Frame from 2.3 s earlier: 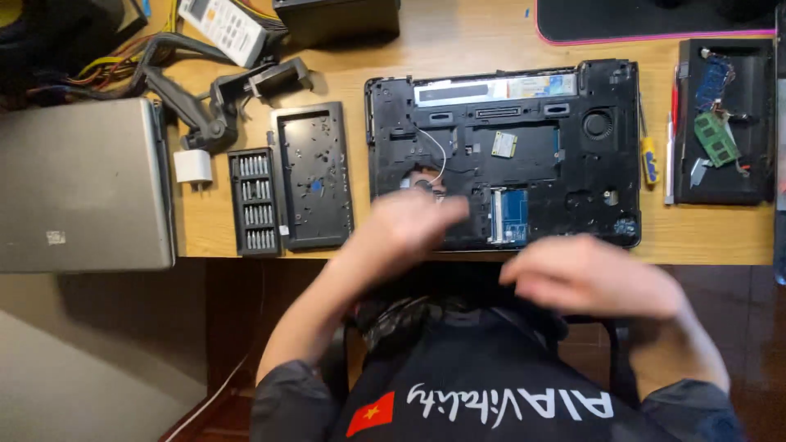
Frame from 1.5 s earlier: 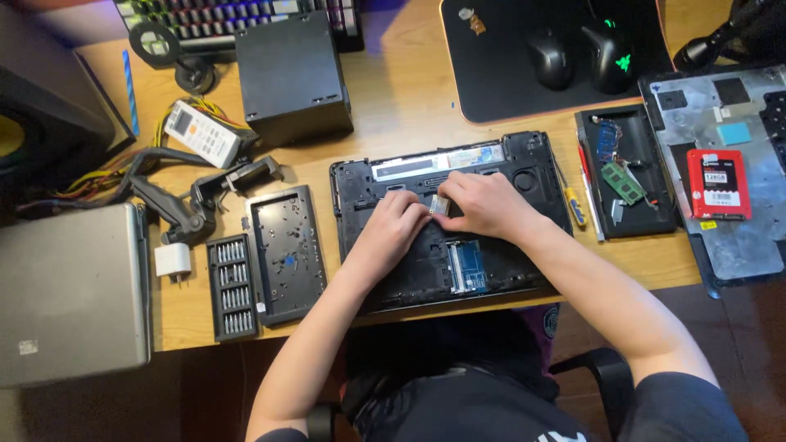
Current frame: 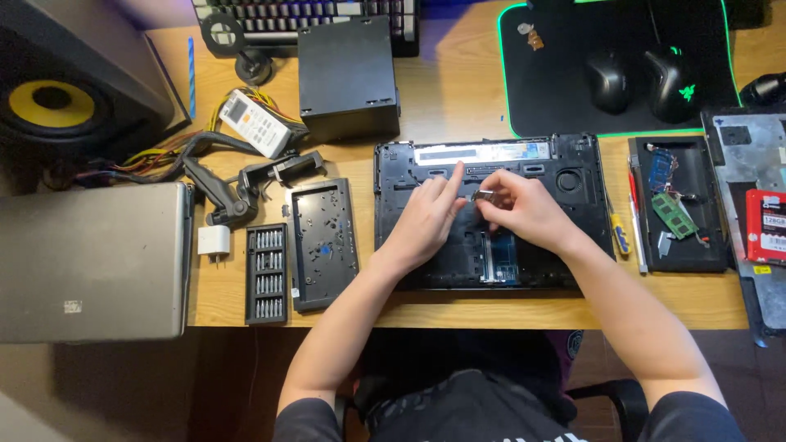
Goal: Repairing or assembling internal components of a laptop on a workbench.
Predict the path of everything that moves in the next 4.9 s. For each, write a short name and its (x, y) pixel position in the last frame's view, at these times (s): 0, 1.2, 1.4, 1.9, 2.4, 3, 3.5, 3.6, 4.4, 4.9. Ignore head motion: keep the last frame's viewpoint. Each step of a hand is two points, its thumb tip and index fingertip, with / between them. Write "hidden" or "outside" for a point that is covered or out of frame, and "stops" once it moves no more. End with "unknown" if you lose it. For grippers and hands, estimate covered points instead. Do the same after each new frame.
small green Wi-Fi card with white label: (484, 195) (496, 186) (485, 198) (482, 201) (480, 206) (477, 211) (478, 211) (478, 210) (480, 213) (478, 217)
left hand: (464, 203)/(464, 163) (465, 203)/(469, 181) (465, 207)/(469, 192) (468, 210)/(466, 200) (462, 209)/(461, 203) (460, 208)/(461, 205) (461, 209)/(462, 205) (461, 209)/(463, 205) (463, 212)/(463, 209) (463, 214)/(462, 213)
right hand: (481, 205)/(484, 196) (494, 196)/(481, 189) (488, 208)/(482, 210) (482, 212)/(480, 216) (481, 216)/(478, 216) (478, 222)/(474, 215) (479, 221)/(475, 216) (478, 221)/(475, 216) (476, 227)/(478, 221) (476, 230)/(480, 223)

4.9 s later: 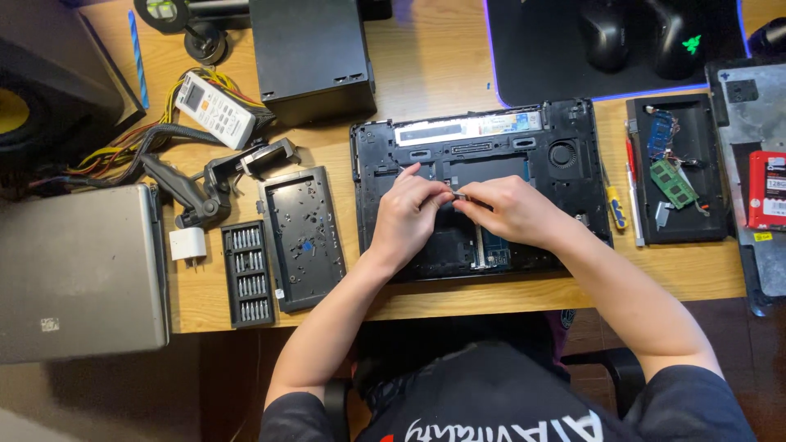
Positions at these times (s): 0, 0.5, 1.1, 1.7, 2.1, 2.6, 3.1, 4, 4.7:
small green Wi-Fi card with white label: (461, 196) (459, 186) (462, 186) (460, 185) (456, 186) (473, 171) stops
left hand: (446, 193)/(444, 192) (446, 188)/(446, 186) (449, 190)/(446, 187) (450, 196)/(446, 191) (447, 196)/(444, 190) (393, 209)/(403, 190) (444, 204)/(446, 188) (450, 187)/(448, 175) (456, 202)/(446, 195)
right hand: (460, 209)/(465, 200) (460, 201)/(460, 199) (461, 196)/(458, 195) (467, 195)/(461, 192) (464, 194)/(460, 186) (478, 177)/(470, 168) (475, 178)/(469, 162) stops

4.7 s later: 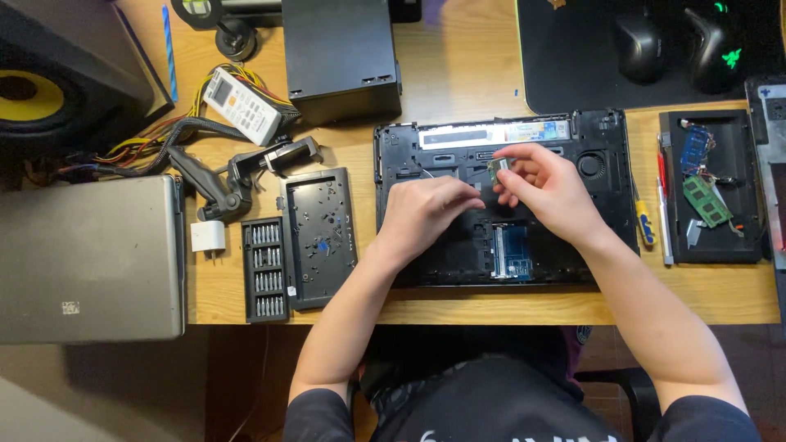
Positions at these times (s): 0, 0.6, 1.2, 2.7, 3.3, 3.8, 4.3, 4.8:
small green Wi-Fi card with white label: (499, 171) (458, 164) (407, 145) (414, 149) (412, 152) (419, 162) (424, 166) (411, 163)
thin white antenna wire: hidden hidden hidden (431, 174) (426, 179) (429, 177) (435, 200) (431, 179)
left hand: (479, 204)/(469, 196) (468, 192)/(460, 182) (438, 162)/(431, 153) (419, 153)/(419, 138) (422, 155)/(420, 134) (427, 160)/(424, 150) (416, 153)/(426, 142) (403, 146)/(405, 131)
right hand: (503, 176)/(495, 159) (469, 172)/(464, 148) (435, 176)/(436, 163) (444, 169)/(441, 166) (444, 176)/(446, 172) (442, 172)/(447, 166) (447, 180)/(443, 181) (449, 209)/(442, 199)

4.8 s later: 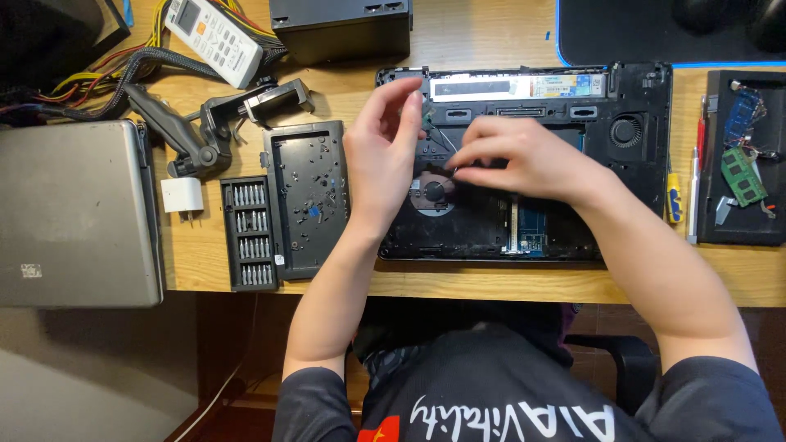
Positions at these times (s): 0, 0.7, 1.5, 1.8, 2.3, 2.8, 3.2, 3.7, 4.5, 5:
small green Wi-Fi card with white label: (425, 120) (440, 128) (436, 127) (431, 122) (440, 120) (440, 115) (438, 115) (446, 117) (473, 133) (523, 149)
thin white antenna wire: (447, 140) (456, 149) (455, 142) hidden hidden hidden hidden hidden hidden (466, 156)
left hand: (417, 98)/(420, 80) (437, 111)/(443, 98) (447, 120)/(443, 107) (451, 129)/(443, 105) (454, 130)/(448, 100) (444, 123)/(445, 90) (447, 122)/(444, 92) (459, 138)/(453, 91) (463, 145)/(461, 113) (446, 148)/(466, 134)
right hand: (465, 176)/(457, 164) (469, 143)/(474, 135) (467, 137)/(473, 128) (465, 142)/(469, 132) (460, 142)/(456, 140) (464, 132)/(462, 132) (465, 129)/(466, 127) (467, 127)/(466, 122) (487, 146)/(470, 118) (518, 156)/(520, 140)

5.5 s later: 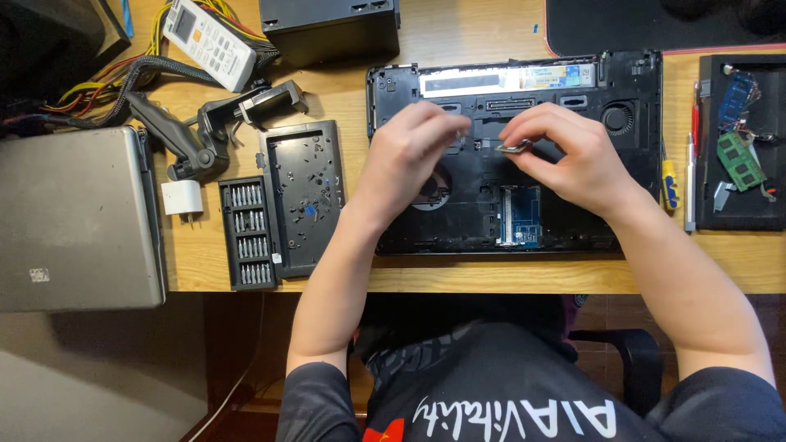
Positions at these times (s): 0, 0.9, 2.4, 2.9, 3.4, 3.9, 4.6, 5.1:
small green Wi-Fi card with white label: (512, 147) (528, 108) (519, 130) (515, 132) (516, 135) (506, 138) (515, 135) (519, 137)
thin white antenna wire: (465, 140) (470, 135) hidden hidden hidden hidden hidden (442, 122)
left hand: (454, 141)/(463, 125) (466, 163)/(482, 144) (438, 170)/(472, 160) (450, 169)/(473, 154) (455, 165)/(465, 162) (435, 170)/(457, 158) (448, 166)/(458, 163) (434, 176)/(441, 162)
right hand: (511, 153)/(511, 139) (524, 117)/(529, 104) (524, 137)/(524, 126) (521, 137)/(521, 127) (519, 141)/(517, 129) stops

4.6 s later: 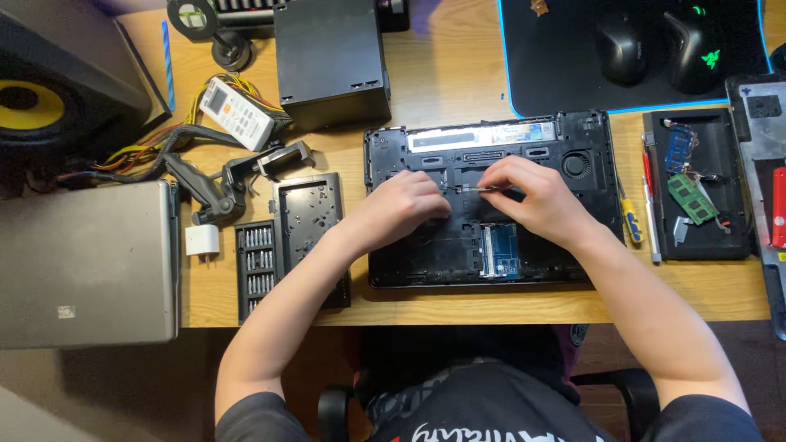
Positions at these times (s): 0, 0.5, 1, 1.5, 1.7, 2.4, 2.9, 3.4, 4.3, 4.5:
left hand: (432, 216)/(441, 213) (421, 225)/(427, 213) (425, 218)/(433, 202) (453, 202)/(464, 176) (458, 191)/(464, 172) (460, 189)/(460, 173) (461, 194)/(466, 182) (463, 198)/(468, 185) (468, 206)/(470, 191) (467, 205)/(469, 190)

